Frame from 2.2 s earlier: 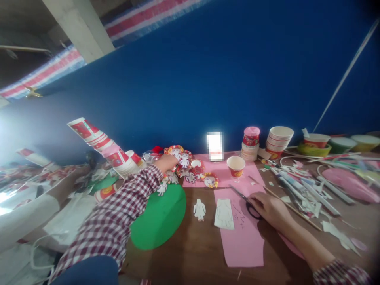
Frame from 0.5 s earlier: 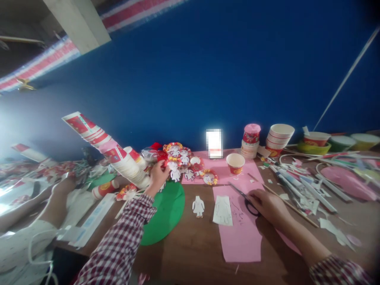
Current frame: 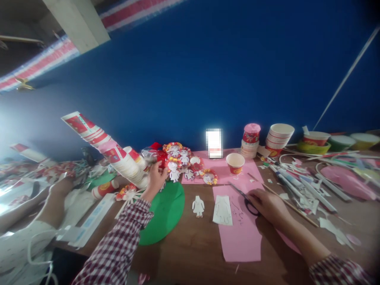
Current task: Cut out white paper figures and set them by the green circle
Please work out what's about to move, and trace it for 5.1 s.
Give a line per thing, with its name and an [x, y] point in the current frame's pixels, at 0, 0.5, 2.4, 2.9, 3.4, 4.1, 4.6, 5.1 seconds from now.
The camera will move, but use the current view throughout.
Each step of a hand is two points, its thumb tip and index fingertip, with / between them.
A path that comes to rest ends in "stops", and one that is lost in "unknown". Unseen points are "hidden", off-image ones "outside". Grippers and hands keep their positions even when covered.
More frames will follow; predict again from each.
left hand: [166, 168]/[162, 161] [195, 174]/[195, 168] unknown

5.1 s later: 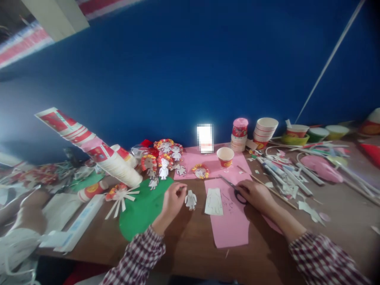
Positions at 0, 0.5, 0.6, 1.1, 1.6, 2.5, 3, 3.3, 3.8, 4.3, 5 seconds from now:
white paper piece with drawn figure: [214, 202] [214, 202] [214, 202] [214, 202] [214, 201] [215, 201] [219, 196] [229, 199] [230, 199] [230, 199] [208, 183]
left hand: [186, 190]/[187, 187] [204, 199]/[205, 195] [204, 200]/[205, 197] [204, 199]/[202, 209] [206, 200]/[205, 195] [207, 206]/[206, 196] [210, 202]/[209, 191] [218, 205]/[218, 191] [225, 197]/[218, 186] [236, 201]/[232, 199] [213, 185]/[209, 182]
right hand: [237, 186]/[238, 188] [236, 191]/[239, 190] [236, 191]/[240, 190] [239, 190]/[239, 189] [240, 192]/[239, 190] [239, 191]/[239, 190] [242, 185]/[237, 185] [240, 183]/[235, 192] [239, 186]/[234, 190] [239, 185]/[234, 189] [241, 194]/[241, 191]

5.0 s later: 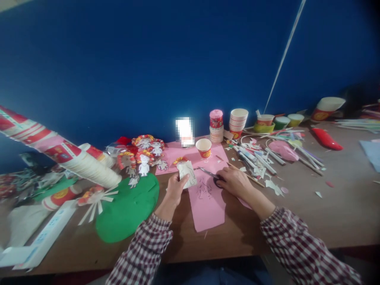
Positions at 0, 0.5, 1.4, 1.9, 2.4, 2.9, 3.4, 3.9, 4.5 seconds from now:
black-handled scissors: [214, 177] [211, 165] [199, 189] [192, 175] [185, 183] [183, 186] stops
white paper piece with drawn figure: [187, 174] [174, 167] [164, 171] [170, 172] [178, 175] [178, 175] [174, 172] [179, 175] [180, 176]
left hand: [191, 175]/[189, 173] [177, 167]/[176, 163] [166, 170]/[165, 169] [172, 172]/[173, 169] [180, 175]/[182, 172] [180, 175]/[181, 173] [175, 173]/[176, 170] [181, 175]/[182, 172] [181, 176]/[183, 173]
right hand: [218, 180]/[218, 178] [217, 170]/[213, 165] [216, 192]/[210, 183] [206, 178]/[203, 168] [195, 185]/[194, 179] [193, 188]/[193, 182] [193, 189]/[193, 181] [192, 191]/[193, 181] [192, 192]/[191, 185]

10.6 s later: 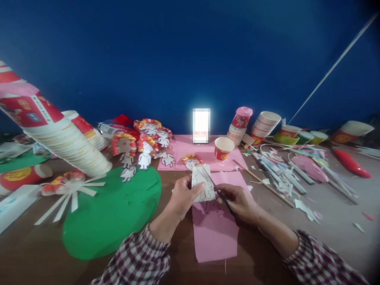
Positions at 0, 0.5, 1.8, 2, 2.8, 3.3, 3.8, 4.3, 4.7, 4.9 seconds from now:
white paper piece with drawn figure: [203, 183] [202, 183] [201, 185] [201, 185] [202, 188] [202, 187] [201, 187] [201, 186] [203, 193] [203, 194]
right hand: [215, 201]/[212, 196] [215, 200]/[213, 195] [217, 202]/[215, 198] [217, 202]/[215, 199] [218, 204]/[215, 200] [218, 203]/[214, 200] [217, 203]/[215, 201] [217, 203]/[215, 200] [220, 208]/[216, 205] [219, 207]/[215, 205]

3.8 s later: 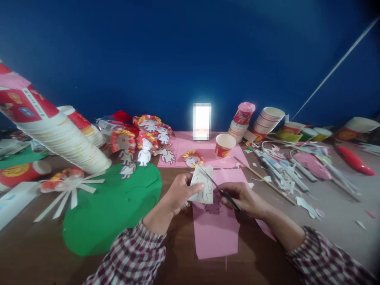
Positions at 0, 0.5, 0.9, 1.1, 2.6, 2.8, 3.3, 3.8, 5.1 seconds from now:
left hand: [209, 185]/[205, 186] [207, 179]/[206, 178] [208, 184]/[208, 186] [209, 185]/[208, 187] [209, 183]/[206, 185] stops

